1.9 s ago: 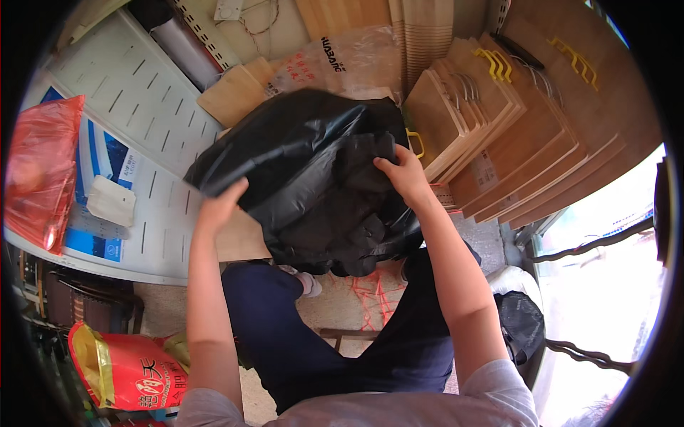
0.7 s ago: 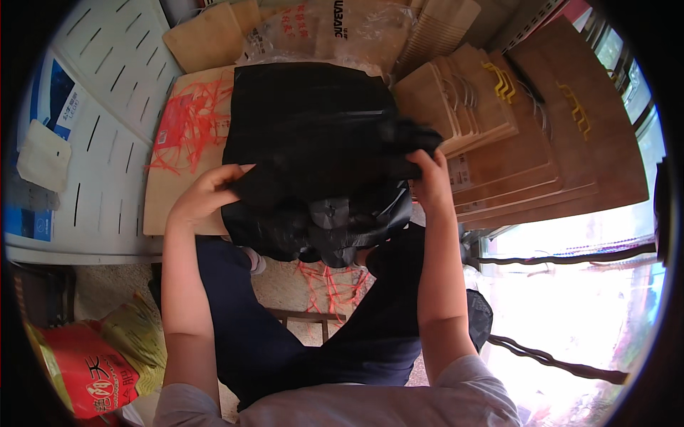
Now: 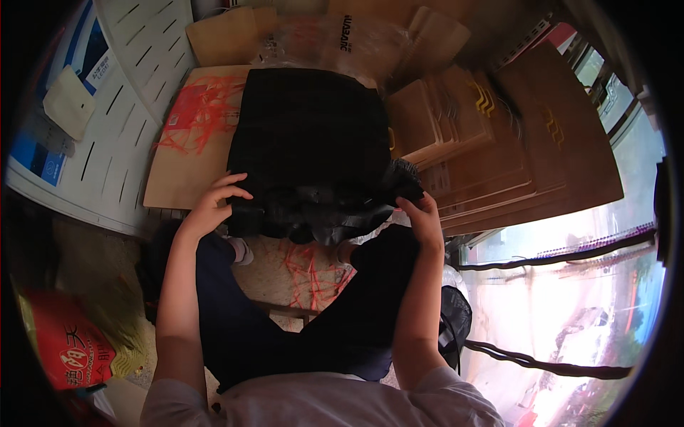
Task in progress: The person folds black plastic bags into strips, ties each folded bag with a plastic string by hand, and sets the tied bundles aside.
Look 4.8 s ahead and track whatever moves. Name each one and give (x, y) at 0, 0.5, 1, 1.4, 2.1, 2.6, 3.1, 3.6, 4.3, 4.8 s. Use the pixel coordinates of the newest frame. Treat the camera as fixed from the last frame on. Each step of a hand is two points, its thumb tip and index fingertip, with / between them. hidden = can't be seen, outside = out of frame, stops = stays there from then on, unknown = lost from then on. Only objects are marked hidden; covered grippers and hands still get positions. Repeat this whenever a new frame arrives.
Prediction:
black plastic bag: (313, 155) (309, 136) (310, 133) (311, 134) (310, 133) (310, 131) (309, 129) (309, 132) (321, 134) (318, 134)
left hand: (226, 210)/(246, 199) (258, 158)/(262, 160) (266, 172)/(268, 151) (268, 172)/(269, 153) (265, 170)/(267, 152) (259, 167)/(260, 156) (248, 189)/(263, 169) (258, 154)/(256, 144) (300, 175)/(310, 148) (288, 168)/(304, 144)
right hand: (397, 203)/(399, 195) (383, 134)/(381, 131) (361, 161)/(369, 143) (348, 171)/(355, 154) (358, 161)/(362, 139) (371, 160)/(364, 152) (371, 175)/(359, 162) (372, 171)/(372, 159) (368, 155)/(369, 147) (388, 121)/(371, 135)

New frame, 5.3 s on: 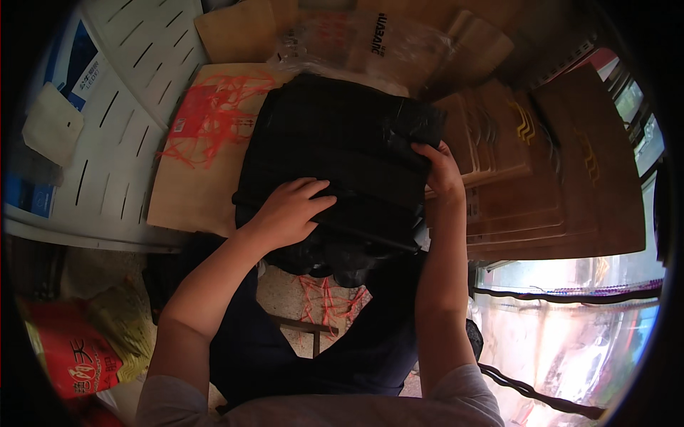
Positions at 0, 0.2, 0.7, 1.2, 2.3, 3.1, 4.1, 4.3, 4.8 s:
black plastic bag: (342, 176) (344, 195) (342, 208) (335, 200) (343, 172) (348, 178) (399, 138) (404, 139) (404, 147)
red plastic string: hidden hidden hidden hidden hidden hidden (215, 133) (212, 138) (200, 126)
left hand: (309, 219)/(333, 198) (308, 220)/(331, 198) (305, 215)/(334, 171) (279, 198)/(291, 163) (273, 162)/(266, 150) (309, 170)/(305, 152) (221, 142)/(209, 141) (214, 141)/(208, 147) (197, 128)/(200, 130)
right hand: (417, 142)/(412, 135) (411, 191)/(399, 171) (386, 256)/(387, 199) (404, 227)/(394, 199) (416, 168)/(422, 158) (407, 174)/(413, 157) (409, 152)/(407, 141) stops

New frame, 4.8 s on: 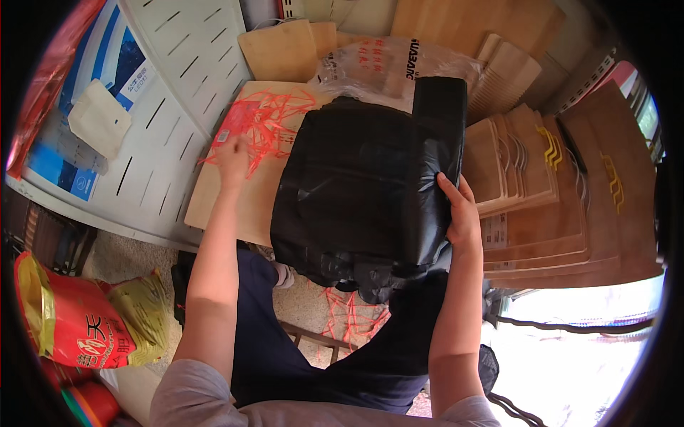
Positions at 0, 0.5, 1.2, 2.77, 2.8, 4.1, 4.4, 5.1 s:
black plastic bag: (434, 171) (447, 165) (492, 169) (349, 217) (350, 217) (341, 222) (347, 206) (344, 223)
red plastic string: (244, 139) (267, 113) (371, 201) (357, 167) (371, 182) (351, 202) (350, 186) (354, 202)
left hand: (241, 140)/(244, 142) (249, 105)/(258, 121) (299, 143)/(301, 157) (364, 178)/(361, 179) (368, 180)/(364, 179) (349, 188)/(355, 187) (333, 177)/(334, 176) (349, 198)/(355, 205)
right hand: (440, 174)/(436, 166) (459, 168)/(451, 159) (499, 176)/(490, 165) (366, 180)/(362, 182) (365, 181)/(361, 183) (358, 198)/(361, 191) (368, 195)/(374, 198) (352, 201)/(344, 201)

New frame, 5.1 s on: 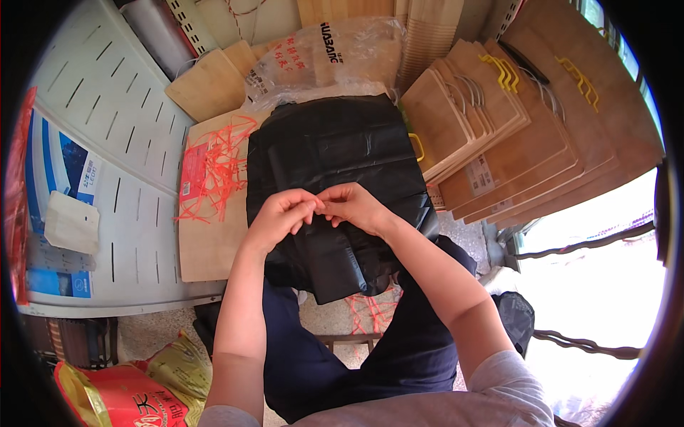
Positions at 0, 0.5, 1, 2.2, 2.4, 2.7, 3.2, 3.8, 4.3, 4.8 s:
black plastic bag: (318, 230) (319, 224) (320, 227) (315, 228) (313, 224) (312, 221) (299, 210) (200, 375) (226, 359) hidden
red plastic string: (320, 206) (320, 185) (315, 186) (310, 206) (310, 209) (311, 207) (300, 202) (201, 376) (231, 355) hidden
black plastic bag: (353, 158) (353, 158) (353, 158) (353, 158) (353, 158) (353, 158) (353, 158) (353, 158) (353, 158) (338, 207)
left hand: (313, 205)/(321, 208) (309, 201)/(312, 196) (311, 211)/(310, 206) (304, 209)/(300, 209) (297, 217)/(293, 216) (290, 212)/(274, 218) (289, 209)/(286, 190) (194, 379)/(183, 365) (201, 320)/(182, 304) (322, 248)/(310, 214)
right hand: (318, 205)/(312, 208) (320, 196)/(317, 200) (319, 206)/(319, 208) (317, 206)/(315, 206) (326, 207)/(327, 204) (328, 200)/(335, 197) (320, 199)/(316, 193) (346, 177)/(330, 180) (400, 137)/(387, 137) (382, 199)/(372, 190)

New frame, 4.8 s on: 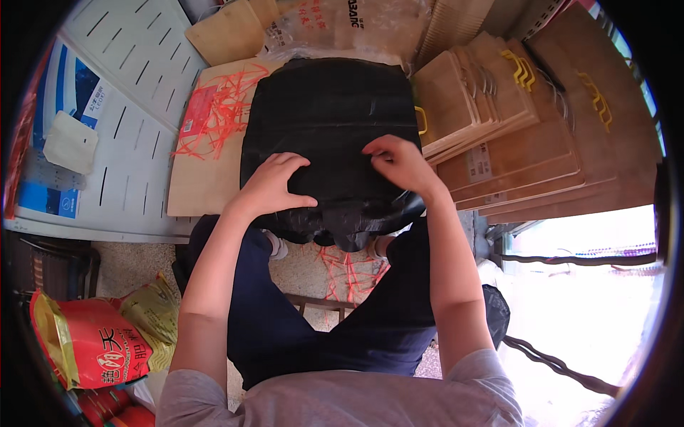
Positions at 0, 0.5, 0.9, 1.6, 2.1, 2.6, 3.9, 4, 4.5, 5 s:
black plastic bag: (331, 144) (334, 134) (334, 139) (333, 148) (339, 147) (337, 140) (331, 147) (330, 145) (340, 144) (353, 139)
left hand: (310, 196)/(305, 161) (288, 192)/(286, 169) (256, 221)/(260, 215) (269, 197)/(270, 196) (273, 107)/(291, 105) (245, 107)/(265, 100) (228, 168)/(238, 162) (231, 166)/(241, 160) (241, 157)/(242, 151) (348, 133)/(348, 105)
right hand: (379, 159)/(371, 149) (356, 178)/(349, 162) (410, 195)/(402, 192) (431, 155)/(432, 161) (439, 138)/(437, 163) (428, 131)/(408, 140) (415, 103)/(404, 101) (413, 105)/(400, 105) (427, 101)/(421, 102) (429, 102)/(423, 101)

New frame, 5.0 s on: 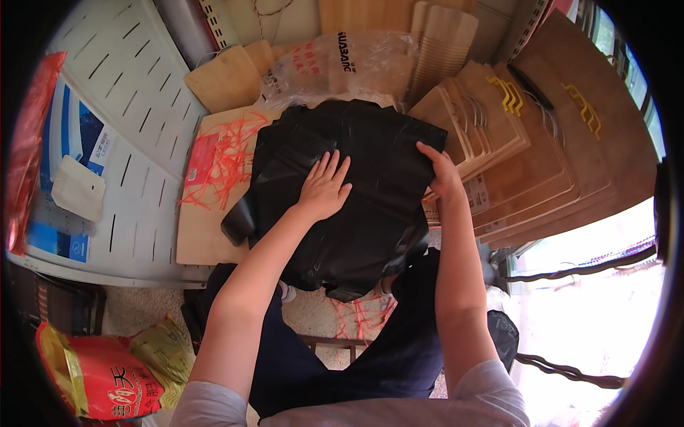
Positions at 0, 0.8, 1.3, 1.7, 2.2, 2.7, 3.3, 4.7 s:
black plastic bag: (353, 181) (338, 180) (332, 184) (329, 187) (331, 177) (327, 180) (333, 177) (325, 184)
left hand: (347, 181)/(345, 153) (291, 158)/(310, 160) (291, 161)/(287, 155) (250, 146)/(253, 143) (307, 201)/(319, 205) (320, 205)/(330, 205) (317, 207)/(328, 207) (316, 218)/(321, 201)
right hand: (421, 143)/(416, 142) (356, 243)/(332, 227) (358, 244)/(328, 231) (361, 239)/(328, 225) (350, 225)/(322, 205) (345, 237)/(338, 210) (368, 208)/(348, 195) (362, 217)/(359, 205)

